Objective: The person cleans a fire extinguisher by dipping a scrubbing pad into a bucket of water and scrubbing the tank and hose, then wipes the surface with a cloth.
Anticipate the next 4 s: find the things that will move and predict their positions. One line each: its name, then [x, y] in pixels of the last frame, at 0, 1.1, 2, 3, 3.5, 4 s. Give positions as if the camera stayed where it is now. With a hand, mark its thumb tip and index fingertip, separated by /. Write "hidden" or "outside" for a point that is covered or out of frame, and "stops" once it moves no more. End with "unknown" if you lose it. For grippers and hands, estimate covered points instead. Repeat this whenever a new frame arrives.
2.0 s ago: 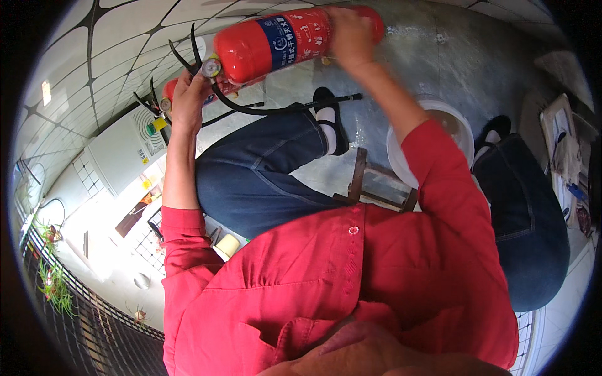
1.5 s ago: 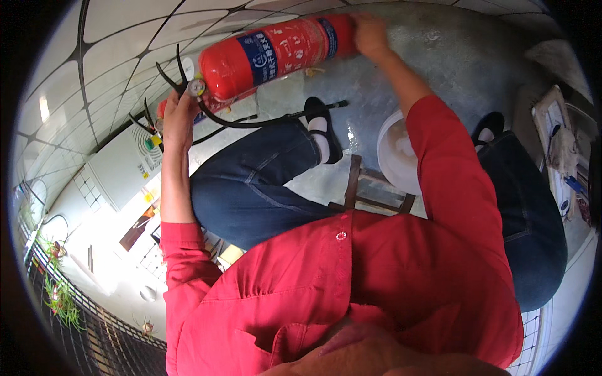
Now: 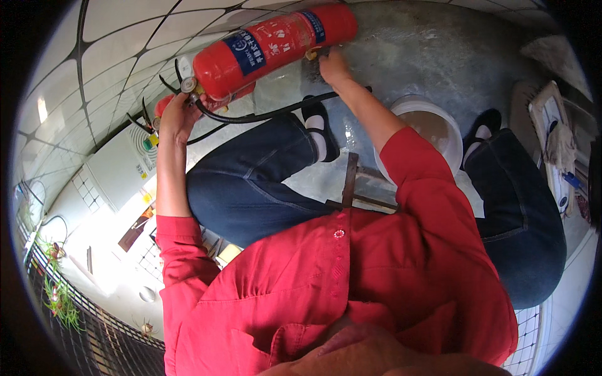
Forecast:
large red fire extinguisher with black hose: [266, 48] [267, 44] [310, 66] [349, 104] [371, 119] [364, 103]
dark gray scrubbing pad: [323, 53] [291, 46] [387, 63] [425, 143] [409, 99] [390, 73]
left hand: [188, 92]/[196, 86] [191, 74]/[199, 69] [247, 49]/[249, 34] [269, 98]/[294, 85] [311, 99]/[348, 94] [340, 87]/[316, 51]
right hand: [325, 51]/[329, 43] [290, 57]/[289, 36] [378, 51]/[376, 39] [414, 136]/[403, 127] [416, 89]/[406, 68] [394, 70]/[395, 53]

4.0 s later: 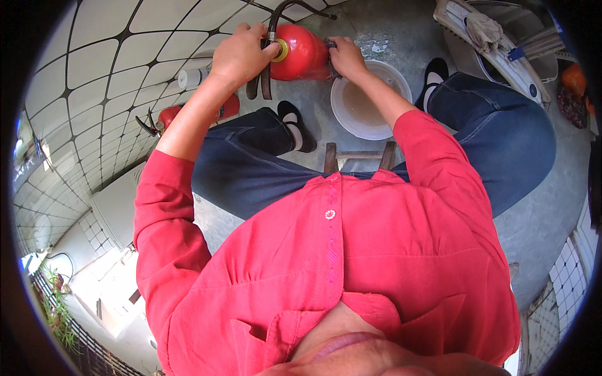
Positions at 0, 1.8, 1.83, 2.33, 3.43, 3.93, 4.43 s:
large red fire extinguisher with black hose: [301, 54] [264, 84] [265, 84] [262, 84] [261, 77] stops
dark gray scrubbing pad: [332, 53] [272, 60] [263, 59] [271, 61] hidden hidden hidden
left hand: [279, 43]/[264, 31] [227, 105]/[228, 87] [230, 107]/[230, 87] [228, 99]/[228, 84] [203, 90]/[205, 84] [200, 91]/[205, 89] [198, 90]/[204, 90]
right hand: [333, 48]/[332, 38] [277, 59]/[264, 59] [269, 58]/[256, 59] [274, 58]/[265, 58] [322, 55]/[318, 55] [323, 62]/[325, 58] [290, 67]/[290, 54]

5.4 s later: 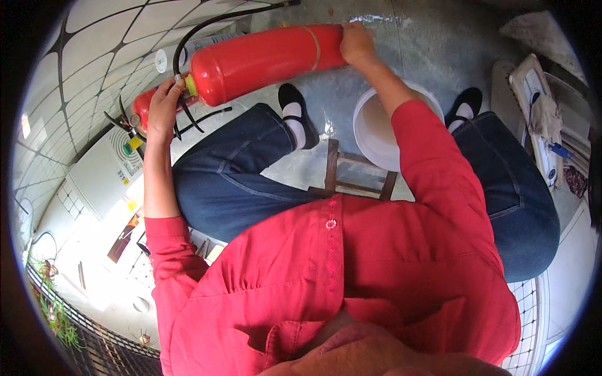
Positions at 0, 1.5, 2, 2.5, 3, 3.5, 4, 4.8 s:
large red fire extinguisher with black hose: [263, 60] [282, 63] [265, 72] [261, 85] [272, 92] [315, 129] [340, 112] [285, 118]
dark gray scrubbing pad: hidden [355, 54] [322, 46] [339, 47] [336, 99] [397, 111] hidden hidden
off-white cloth: [546, 118] [546, 118] [546, 118] [546, 118] [546, 118] [546, 118] [546, 118] [554, 99]
left hand: [179, 80]/[188, 75] [214, 94]/[213, 71] [204, 82]/[200, 66] [197, 71]/[193, 60] [213, 47]/[208, 53] [270, 22]/[271, 41] [299, 16]/[274, 25] [257, 29]/[256, 24]
right hand: [343, 36]/[342, 27] [344, 46]/[333, 46] [327, 45]/[318, 36] [341, 47]/[333, 36] [331, 89]/[329, 70] [397, 114]/[394, 99] [386, 120]/[383, 114] [571, 84]/[568, 72]

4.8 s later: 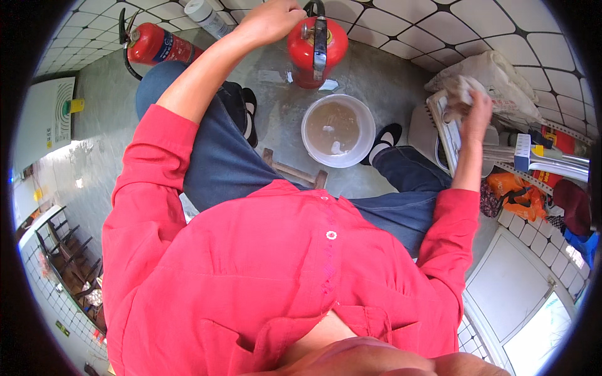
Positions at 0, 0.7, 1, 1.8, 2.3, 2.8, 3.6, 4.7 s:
large red fire extinguisher with black hose: [315, 49] [321, 49] [314, 55] [301, 52] [313, 55] [309, 49] [320, 42] [311, 49]
off-white cloth: [459, 96] [338, 10] [348, 28] [274, 53] [309, 18] [340, 86] [310, 53] [329, 33]
left hand: [302, 14]/[293, 15] [317, 52]/[307, 28] [314, 50]/[303, 24] [270, 41]/[272, 34] [309, 12]/[315, 12] [335, 99]/[342, 93] [328, 98]/[334, 84] [343, 58]/[351, 51]
right hand: [472, 89]/[472, 87] [337, 12]/[330, 16] [342, 52]/[348, 37] [322, 73]/[328, 63] [334, 41]/[340, 30] [335, 37]/[338, 26] [341, 41]/[337, 30] [332, 28]/[335, 19]

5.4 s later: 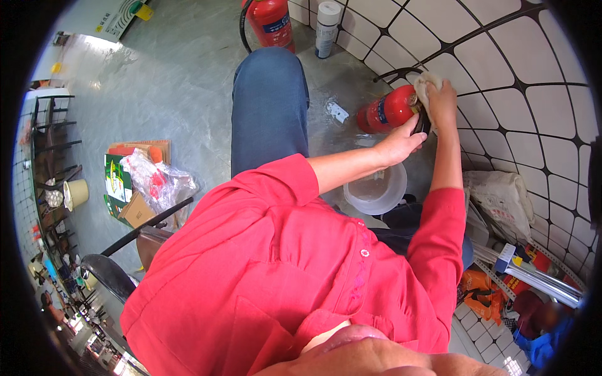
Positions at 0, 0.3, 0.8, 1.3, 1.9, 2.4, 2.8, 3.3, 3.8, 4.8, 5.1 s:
off-white cloth: [427, 89] [422, 110] [431, 103] [420, 161] [407, 169] [413, 165] [425, 143] [422, 133] [413, 159] [430, 124] [422, 135]
left hand: [425, 136]/[426, 119] [423, 132]/[427, 129] [422, 130]/[424, 116] [415, 144]/[421, 142] [399, 131]/[404, 137] [399, 126]/[402, 125] [405, 128]/[406, 134] [398, 118]/[393, 121] [393, 107]/[391, 110] [407, 131]/[406, 131] [395, 130]/[391, 123]
right hand: [430, 81]/[437, 81] [424, 114]/[430, 107] [434, 104]/[436, 100] [440, 156]/[432, 148] [431, 173]/[418, 157] [413, 157]/[414, 145] [416, 120]/[419, 125] [414, 114]/[412, 117] [411, 144]/[414, 144] [417, 109]/[423, 110] [415, 118]/[417, 122]

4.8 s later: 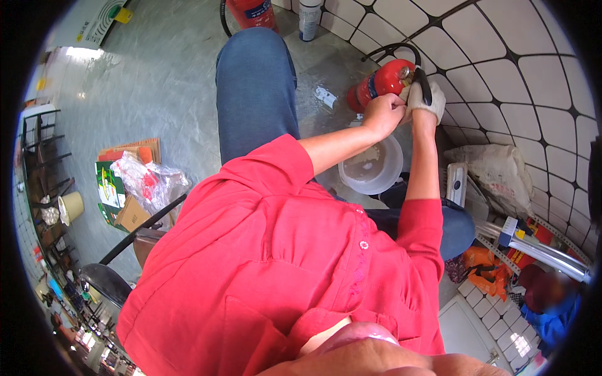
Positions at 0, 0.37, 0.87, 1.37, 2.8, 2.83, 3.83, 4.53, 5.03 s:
red fire extinguisher with black hose: [252, 11] [252, 11] [252, 11] [252, 7] [241, 14] stops
off-white cloth: [425, 100] [417, 111] [412, 122] [389, 121] outside outside outside outside [264, 52]
left hand: [401, 108]/[401, 108] [389, 107]/[385, 100] outside outside [233, 7]/outside [234, 7]/outside [234, 8]/outside [233, 10]/outside [232, 10]/outside
right hand: [411, 85]/[417, 86] [410, 94]/[412, 98] [409, 102]/[405, 105] [409, 106]/[399, 103] [265, 0]/outside outside [269, 5]/[272, 1] outside [246, 50]/[253, 48]

